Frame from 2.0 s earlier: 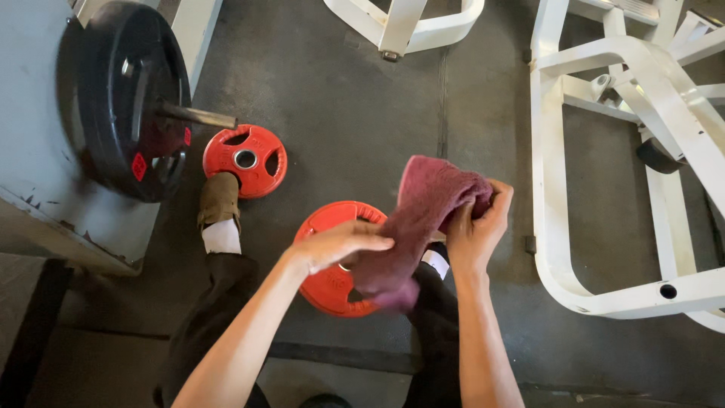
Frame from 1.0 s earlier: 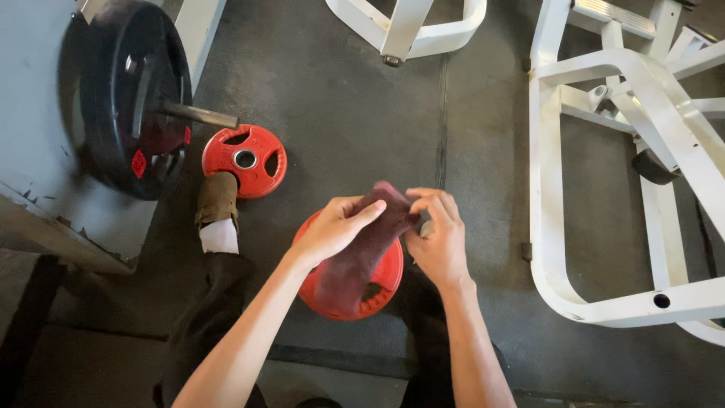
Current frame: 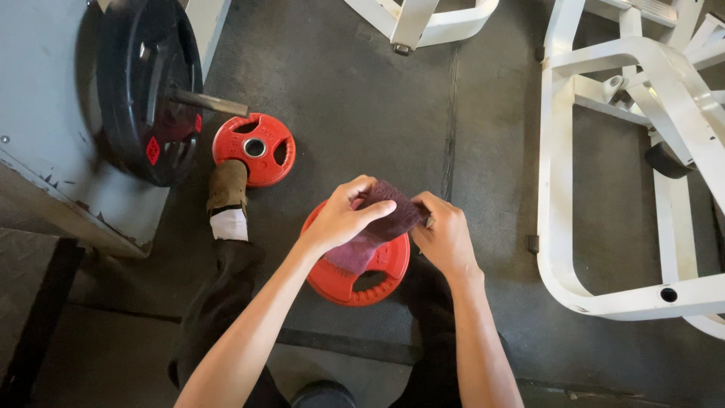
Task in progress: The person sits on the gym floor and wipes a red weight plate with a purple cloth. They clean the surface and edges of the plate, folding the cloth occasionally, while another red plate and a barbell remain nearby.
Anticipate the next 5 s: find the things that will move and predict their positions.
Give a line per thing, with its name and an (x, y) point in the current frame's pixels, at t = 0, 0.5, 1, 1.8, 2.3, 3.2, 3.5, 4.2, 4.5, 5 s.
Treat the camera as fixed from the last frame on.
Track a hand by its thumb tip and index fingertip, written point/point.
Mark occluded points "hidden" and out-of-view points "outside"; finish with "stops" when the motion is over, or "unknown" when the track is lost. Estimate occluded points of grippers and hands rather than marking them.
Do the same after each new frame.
purple cloth: (377, 223) (378, 223) (375, 224) (392, 293) (385, 273) (383, 280) (378, 270) (380, 257) (373, 248) (393, 255)
left hand: (394, 216)/(387, 212) (399, 204)/(395, 189) (378, 195)/(373, 189) (395, 245)/(394, 239) (372, 227)/(371, 226) (375, 225)/(375, 227) (372, 222)/(370, 223) (366, 217)/(365, 216) (363, 213)/(362, 214) (360, 215)/(359, 216)
right hand: (413, 224)/(410, 219) (418, 217)/(408, 207) (370, 240)/(385, 212) (378, 242)/(383, 228) (367, 229)/(371, 210) (332, 273)/(335, 277) (353, 238)/(353, 234) (364, 214)/(361, 197) (355, 211)/(354, 194) (395, 216)/(394, 206)

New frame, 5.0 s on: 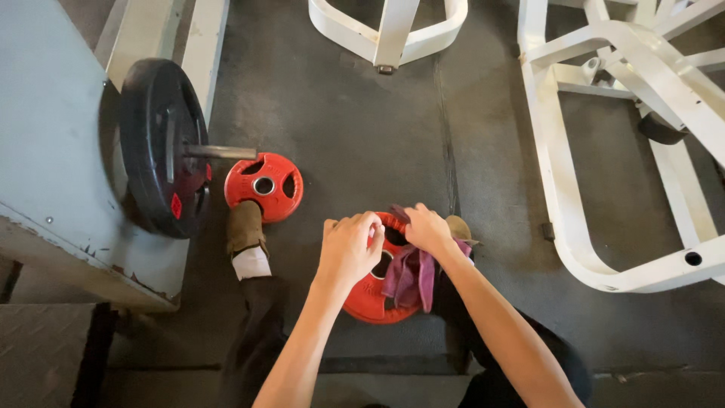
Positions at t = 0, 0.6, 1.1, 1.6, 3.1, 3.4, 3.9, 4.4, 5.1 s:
purple cloth: (413, 269) (395, 264) (436, 274) (387, 236) (373, 225) (403, 242) (391, 263) (410, 230) (350, 219)
left hand: (378, 236)/(377, 238) (385, 236)/(382, 235) (390, 246)/(380, 219) (398, 218)/(380, 210) (326, 195)/(308, 195) (342, 204)/(321, 192) (403, 290)/(364, 260) (424, 249)/(401, 209) (346, 230)/(322, 229)
right hand: (408, 231)/(406, 221) (379, 234)/(381, 225) (443, 248)/(440, 253) (389, 257)/(389, 221) (402, 228)/(397, 225) (416, 227)/(404, 233) (429, 241)/(419, 228) (447, 238)/(443, 228) (446, 235)/(441, 220)

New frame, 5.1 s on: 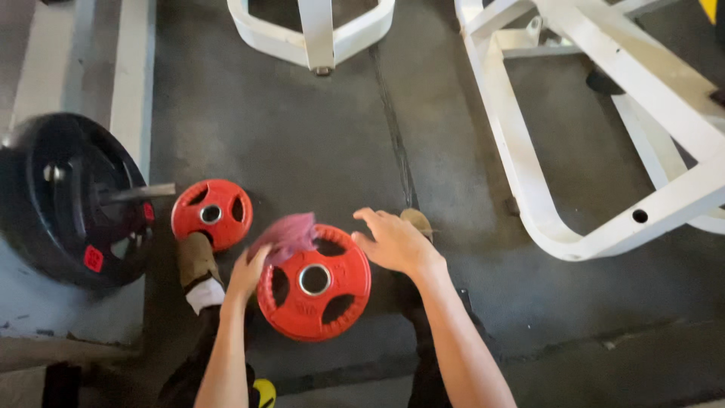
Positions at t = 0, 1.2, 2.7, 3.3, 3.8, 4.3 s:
purple cloth: (285, 236) (302, 240) (338, 399) (295, 246) (320, 250) (329, 253)
left hand: (278, 249)/(262, 250) (292, 255)/(268, 249) (364, 405)/(354, 374) (256, 220)/(304, 228) (302, 247)/(316, 243) (314, 291)/(323, 272)
right hand: (358, 242)/(357, 226) (364, 228)/(365, 212) (358, 237)/(361, 222) (313, 268)/(306, 231) (366, 212)/(365, 215) (382, 199)/(369, 203)

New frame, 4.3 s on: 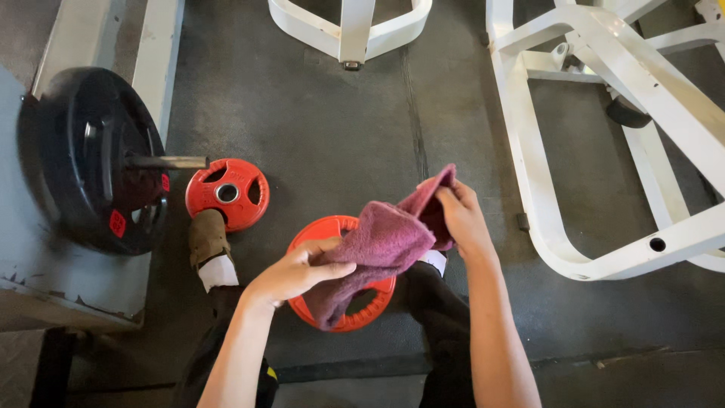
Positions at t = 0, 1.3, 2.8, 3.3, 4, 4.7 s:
purple cloth: (377, 244) (392, 213) (354, 253) (345, 233) (325, 218) (325, 222)
left hand: (363, 279)/(370, 261) (370, 250)/(351, 250) (364, 227)/(356, 217) (340, 219)/(323, 192) (299, 214)/(273, 193) (295, 202)/(275, 186)
right hand: (433, 196)/(420, 198) (431, 176)/(435, 181) (357, 219)/(343, 212) (349, 246)/(346, 198) (340, 249)/(348, 232) (330, 261)/(352, 260)

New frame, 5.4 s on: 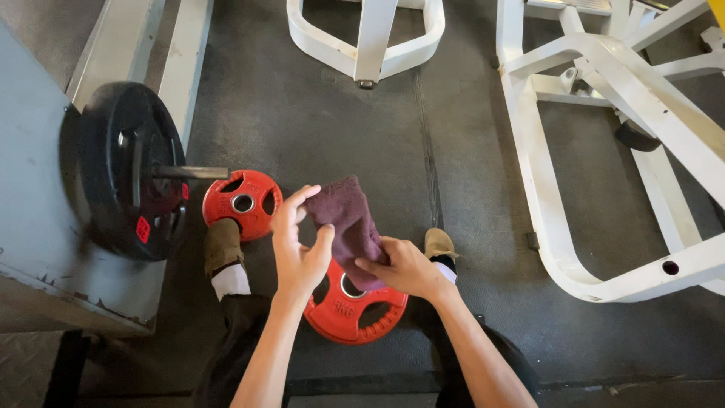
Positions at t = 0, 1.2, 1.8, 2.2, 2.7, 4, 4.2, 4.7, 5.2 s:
purple cloth: (349, 230) (354, 229) (331, 233) (338, 234) (341, 233) (338, 250) (330, 246) (394, 232) (384, 261)
left hand: (330, 235)/(318, 194) (341, 230)/(330, 196) (295, 212)/(270, 188) (305, 220)/(267, 191) (320, 224)/(260, 174) (319, 218)/(289, 184) (314, 217)/(291, 185) (361, 240)/(361, 217) (389, 258)/(367, 237)
right hand: (358, 274)/(380, 272) (358, 271)/(379, 271) (346, 278)/(349, 267) (351, 260)/(354, 263) (357, 275)/(353, 241) (340, 274)/(346, 273) (338, 283)/(333, 261) (399, 222)/(399, 226) (399, 231)/(400, 248)

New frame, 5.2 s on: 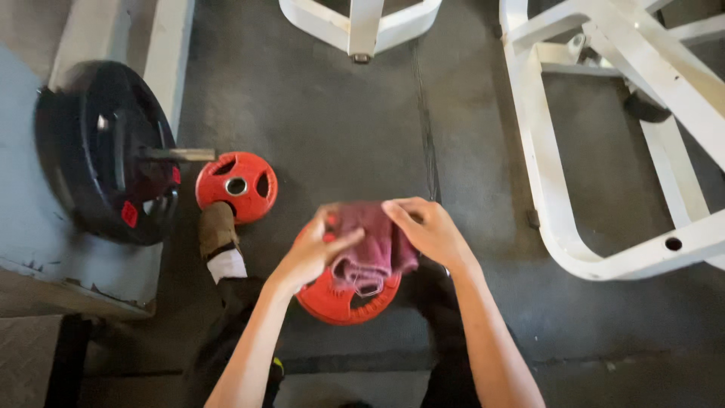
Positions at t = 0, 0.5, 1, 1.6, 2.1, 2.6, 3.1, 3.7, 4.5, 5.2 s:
purple cloth: (372, 243) (345, 251) (339, 224) (335, 261) (325, 214) (306, 241) (308, 233) (392, 259) (362, 215) (301, 256)
left hand: (376, 240)/(356, 218) (357, 257)/(328, 225) (347, 237)/(329, 204) (344, 274)/(316, 246) (333, 214)/(310, 199) (310, 234)/(293, 233) (324, 226)/(311, 225) (423, 284)/(417, 259) (377, 218)/(362, 204) (302, 248)/(293, 247)
right hand: (387, 212)/(389, 229) (409, 213)/(417, 221) (406, 221)/(412, 228) (404, 222)/(409, 225) (403, 228)/(409, 230) (396, 232)/(402, 233) (393, 239)/(400, 235) (389, 237)/(395, 231) (393, 237)/(401, 231) (394, 233)/(402, 227)

